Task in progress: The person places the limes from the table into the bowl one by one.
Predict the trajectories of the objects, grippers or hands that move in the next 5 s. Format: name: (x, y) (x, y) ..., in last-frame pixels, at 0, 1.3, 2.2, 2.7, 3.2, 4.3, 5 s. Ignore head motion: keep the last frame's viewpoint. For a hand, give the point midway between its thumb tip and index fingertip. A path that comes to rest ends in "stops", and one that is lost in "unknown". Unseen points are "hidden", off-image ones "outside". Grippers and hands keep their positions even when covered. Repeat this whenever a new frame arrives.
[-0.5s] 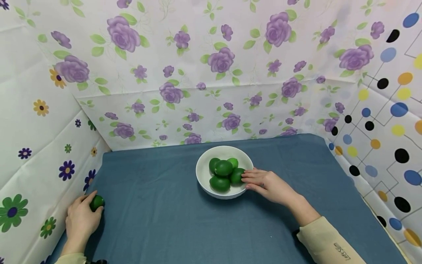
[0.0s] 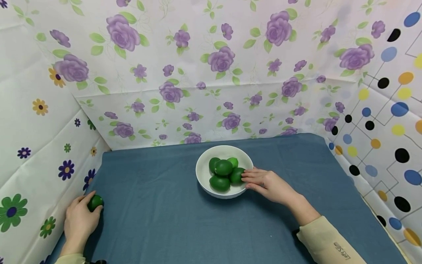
dark green lime: (95, 202) (103, 197) (117, 191) (128, 187) (141, 187) (161, 181) (173, 178)
left hand: (98, 195) (108, 190) (122, 185) (133, 184) (145, 185) (165, 180) (177, 178)

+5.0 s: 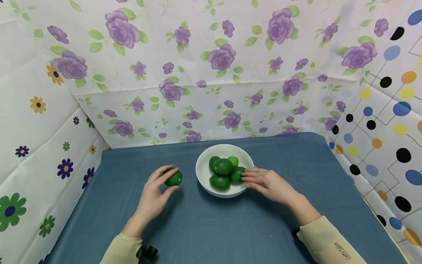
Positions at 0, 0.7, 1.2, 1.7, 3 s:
dark green lime: (173, 177) (183, 175) (187, 175) (190, 174) (202, 171)
left hand: (177, 177) (187, 175) (190, 175) (194, 174) (205, 173)

